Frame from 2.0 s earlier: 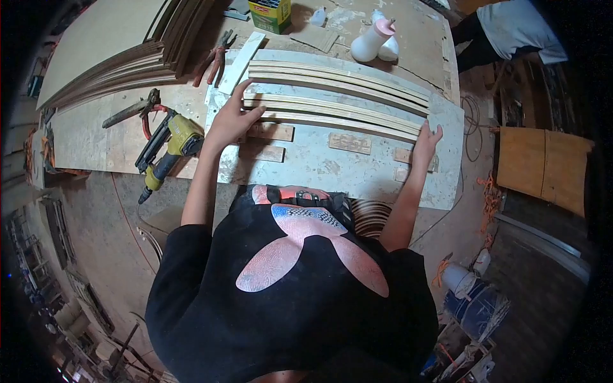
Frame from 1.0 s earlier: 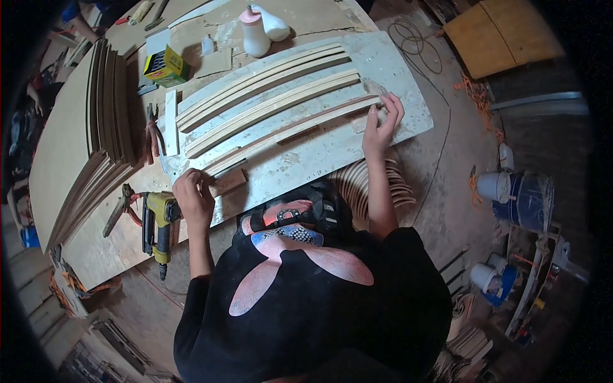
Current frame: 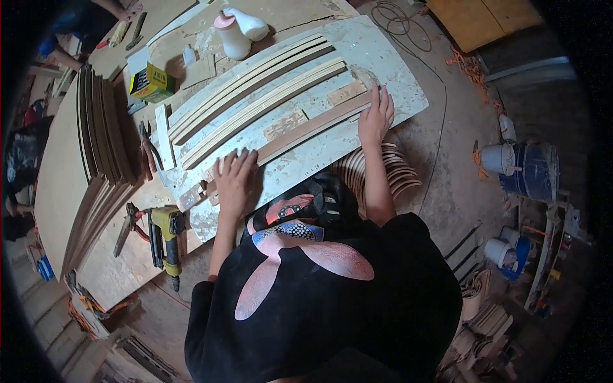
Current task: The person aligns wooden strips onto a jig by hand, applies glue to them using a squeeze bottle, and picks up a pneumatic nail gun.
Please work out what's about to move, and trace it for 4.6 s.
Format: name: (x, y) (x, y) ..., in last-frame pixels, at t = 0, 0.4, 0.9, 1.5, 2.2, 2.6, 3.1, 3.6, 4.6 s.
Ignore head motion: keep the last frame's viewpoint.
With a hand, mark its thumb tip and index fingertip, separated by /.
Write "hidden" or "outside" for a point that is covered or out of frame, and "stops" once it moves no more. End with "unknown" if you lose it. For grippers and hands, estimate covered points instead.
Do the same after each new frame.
curved plywood strip: (295, 136) (288, 137) (289, 138) (288, 137) (290, 136) (288, 137) (274, 143) (278, 148) (288, 135)
left hand: (251, 170)/(251, 152) (247, 170)/(247, 155) (246, 171)/(248, 155) (248, 170)/(247, 154) (263, 157)/(251, 132) (296, 131)/(288, 104) (220, 162)/(202, 150) (223, 170)/(204, 166) (215, 173)/(201, 173)
right hand: (370, 107)/(376, 87) (368, 104)/(373, 92) (372, 106)/(376, 91) (371, 107)/(372, 89) (370, 107)/(374, 93) (371, 107)/(382, 94) (362, 80)/(387, 66) (344, 80)/(356, 61) (380, 82)/(381, 91)

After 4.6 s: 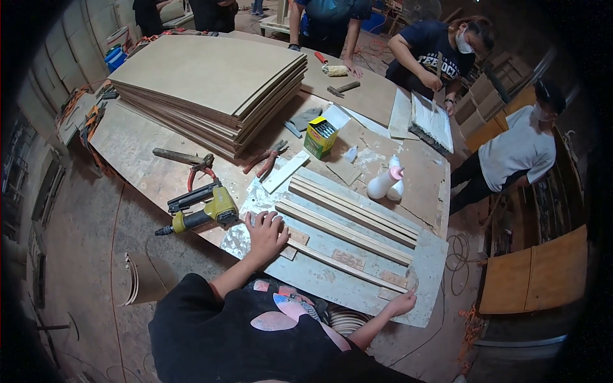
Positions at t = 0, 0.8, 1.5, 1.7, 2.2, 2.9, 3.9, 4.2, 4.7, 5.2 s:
white glue squeeze bottle with pink cap: (383, 183) (383, 183) (383, 183) (383, 183) (381, 183) (377, 202) (307, 224) (293, 217) (280, 194) (264, 192)
right hand: (413, 290)/(408, 295) (407, 289)/(403, 295) (406, 291)/(405, 295) (417, 284)/(419, 285) (376, 179)/(395, 175) (381, 205)/(385, 199) (336, 251)/(311, 253) (330, 254)/(310, 257) (309, 266)/(298, 276) (312, 264)/(302, 274)

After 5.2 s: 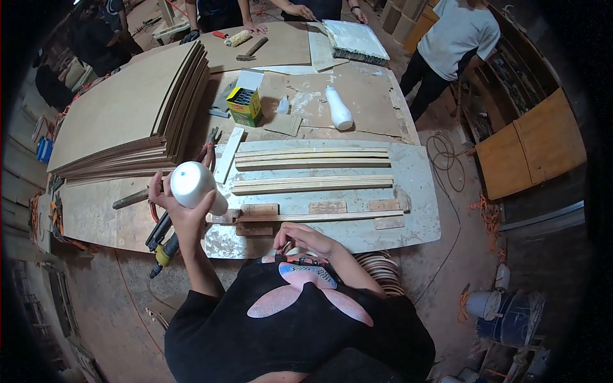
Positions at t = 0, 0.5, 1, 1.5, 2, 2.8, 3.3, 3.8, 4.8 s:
white glue squeeze bottle with pink cap: (199, 190) (188, 197) (157, 180) (162, 159) (191, 157) (202, 158) (321, 155) (385, 180) (370, 180)
left hand: (210, 191)/(157, 172) (164, 213)/(137, 180) (107, 223)/(121, 159) (131, 213)/(137, 146) (155, 163)/(178, 132) (157, 168)/(199, 128) (283, 124)/(327, 128) (366, 149)/(392, 163) (348, 156)/(373, 159)
right hand: (287, 230)/(284, 245) (288, 227)/(285, 241) (292, 223)/(289, 236) (337, 218)/(327, 227) (397, 241)/(387, 240) (421, 224)/(432, 233) (422, 230)/(433, 237) (419, 233)/(430, 237) (417, 234)/(428, 238)

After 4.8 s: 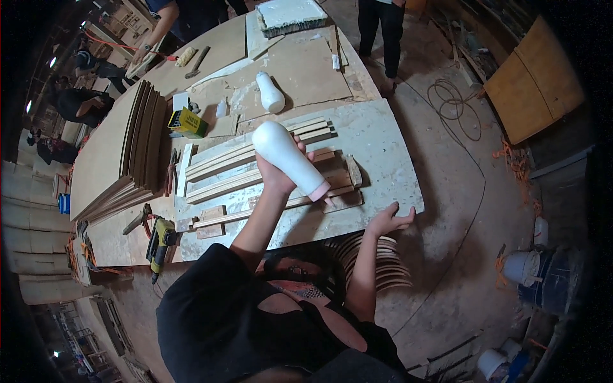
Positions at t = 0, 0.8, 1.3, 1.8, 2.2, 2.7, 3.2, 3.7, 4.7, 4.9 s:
white glue squeeze bottle with pink cap: (288, 160) (317, 154) (312, 164) (278, 175) (246, 184) (214, 196) (190, 208) (168, 217) (164, 207) (216, 164)
left hand: (261, 141)/(288, 135) (299, 141)/(317, 129) (317, 157)/(321, 143) (280, 165)/(284, 153) (247, 177)/(253, 163) (200, 185)/(216, 179) (167, 212)/(186, 189) (150, 219)/(168, 204) (145, 203)/(156, 192) (195, 148)/(219, 147)
right hand: (397, 205)/(414, 208) (396, 202)/(413, 206) (398, 201)/(415, 205) (399, 203)/(417, 206) (401, 199)/(418, 203) (407, 195)/(415, 211) stops

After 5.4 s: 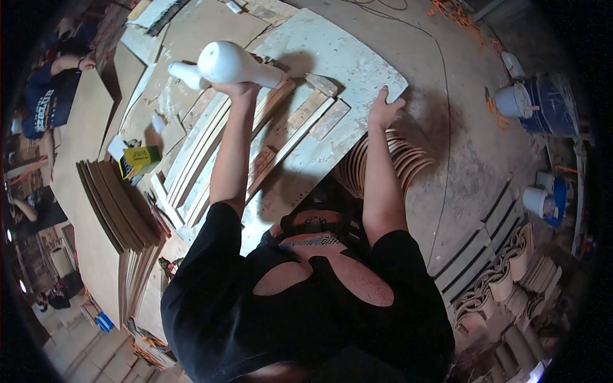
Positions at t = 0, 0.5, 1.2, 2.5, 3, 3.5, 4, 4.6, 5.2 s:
white glue squeeze bottle with pink cap: (239, 67) (239, 71) (207, 118) (168, 211) (161, 234) (173, 239) (161, 238) (215, 81) (243, 64)
left hand: (210, 64)/(230, 49) (206, 76)/(226, 50) (181, 120)/(197, 97) (150, 223)/(162, 197) (147, 244)/(145, 220) (161, 263)/(154, 239) (145, 257)/(146, 229) (183, 81)/(203, 60) (214, 63)/(232, 42)
right hand: (386, 88)/(400, 99) (389, 87)/(401, 98) (391, 85)/(409, 97) (392, 80)/(410, 93) (388, 76)/(410, 92) (394, 78)/(410, 92) (391, 81)/(407, 94) (389, 85)/(402, 95) (391, 88)/(402, 100)

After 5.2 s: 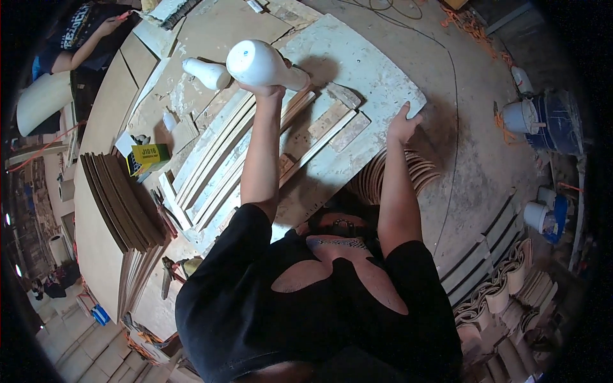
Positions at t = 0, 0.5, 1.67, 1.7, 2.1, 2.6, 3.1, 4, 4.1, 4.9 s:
white glue squeeze bottle with pink cap: (265, 69) (243, 94) (196, 171) (195, 172) (183, 197) (171, 225) (165, 239) (172, 262) (170, 261) (159, 260)
left hand: (235, 66)/(255, 45) (215, 91)/(230, 71) (173, 181)/(181, 155) (173, 184)/(179, 158) (163, 212)/(164, 184) (157, 241)/(156, 216) (153, 255)/(146, 228) (169, 273)/(164, 259) (166, 271)/(163, 258) (159, 271)/(157, 258)
right hand: (409, 103)/(418, 115) (408, 101)/(421, 114) (409, 96)/(421, 110) (408, 96)/(420, 110) (410, 94)/(424, 106) (411, 94)/(426, 108) (410, 92)/(426, 106) stops

